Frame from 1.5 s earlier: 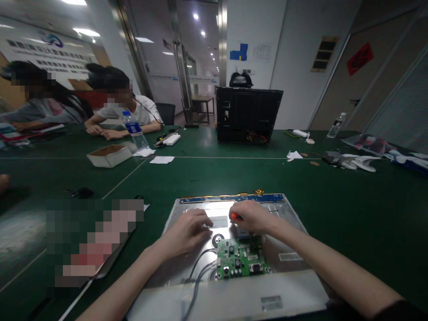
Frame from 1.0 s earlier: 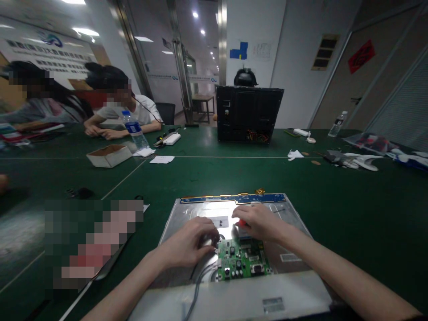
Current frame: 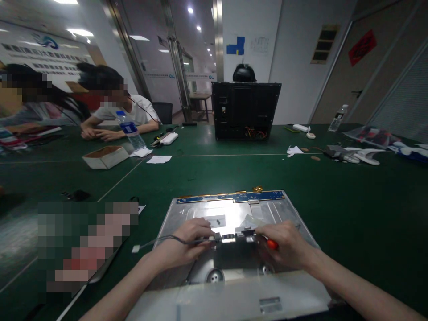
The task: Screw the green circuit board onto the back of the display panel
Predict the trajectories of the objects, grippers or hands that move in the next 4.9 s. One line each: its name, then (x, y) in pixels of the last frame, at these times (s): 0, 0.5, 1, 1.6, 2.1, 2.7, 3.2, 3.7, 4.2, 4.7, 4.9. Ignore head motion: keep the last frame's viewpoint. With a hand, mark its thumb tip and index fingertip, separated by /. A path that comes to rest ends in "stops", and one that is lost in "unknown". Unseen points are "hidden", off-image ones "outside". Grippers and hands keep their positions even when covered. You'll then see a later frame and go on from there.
green circuit board: (235, 237) (238, 257) (238, 259) (238, 258) (239, 258) (241, 258) (241, 255) stops
orange and black screwdriver: (274, 243) (279, 251) (275, 250) (286, 243) (304, 232) (288, 231) (287, 227) (286, 227) (286, 227) (284, 225) (284, 223)
left hand: (167, 243)/(170, 249) (166, 251)/(173, 245) (167, 258)/(173, 243) (167, 256)/(174, 243) (168, 254)/(173, 244) (170, 255)/(174, 243) (171, 254)/(176, 243) (175, 250)/(175, 240) (170, 234)/(171, 233) (164, 222)/(164, 225) (163, 224)/(164, 228)
right hand: (215, 242)/(206, 241) (221, 247)/(205, 242) (215, 279)/(202, 238) (220, 246)/(210, 230) (270, 205)/(248, 209) (241, 201)/(233, 216) (240, 199)/(232, 213) (241, 201)/(234, 214) (241, 199)/(234, 212) stops

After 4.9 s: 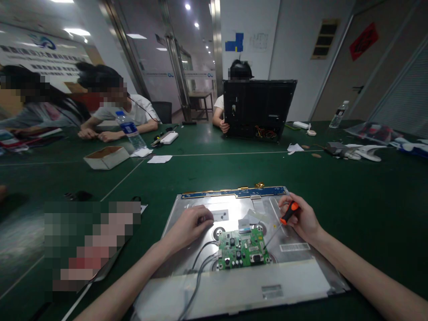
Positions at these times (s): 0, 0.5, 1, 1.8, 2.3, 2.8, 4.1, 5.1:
orange and black screwdriver: (284, 219) (240, 195) (238, 198) (235, 204) (235, 203) (235, 203) (226, 207) (219, 205)
left hand: (165, 222)/(165, 226) (171, 225)/(170, 227) (169, 225)/(168, 230) (172, 235)/(174, 240) stops
right hand: (240, 195)/(233, 208) (196, 194)/(197, 194) unknown

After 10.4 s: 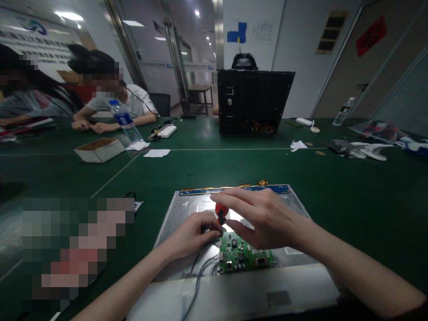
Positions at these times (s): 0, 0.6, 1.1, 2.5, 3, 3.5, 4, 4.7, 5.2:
right hand: (182, 223)/(166, 206) (179, 222)/(171, 211) (182, 220)/(169, 208) (177, 225)/(167, 210) (183, 223)/(166, 210) (177, 228)/(171, 215) (180, 221)/(167, 207) (181, 221)/(170, 213) (182, 224)/(165, 207)

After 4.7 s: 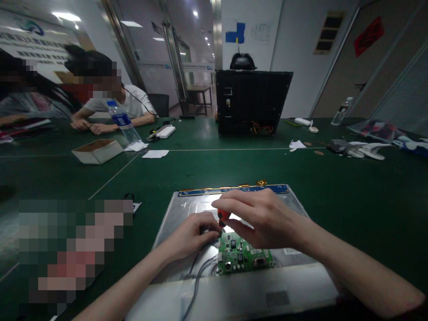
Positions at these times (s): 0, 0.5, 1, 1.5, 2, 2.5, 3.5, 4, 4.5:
right hand: (180, 222)/(168, 214) (181, 225)/(164, 208) (177, 225)/(170, 216) (183, 222)/(163, 206) (180, 222)/(165, 208) (179, 223)/(169, 213) (177, 227)/(167, 214) (179, 224)/(167, 213) (182, 223)/(165, 210)

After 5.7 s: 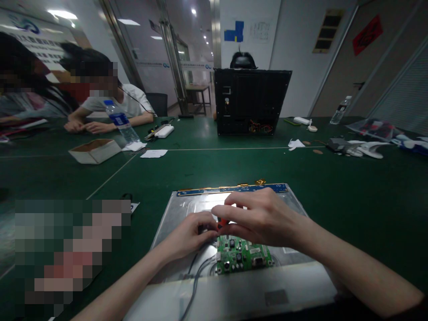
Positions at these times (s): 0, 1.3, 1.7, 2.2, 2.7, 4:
right hand: (175, 231)/(170, 218) (176, 224)/(164, 209) (175, 228)/(168, 216) (181, 223)/(161, 207) (178, 227)/(164, 212) (176, 229)/(165, 213)

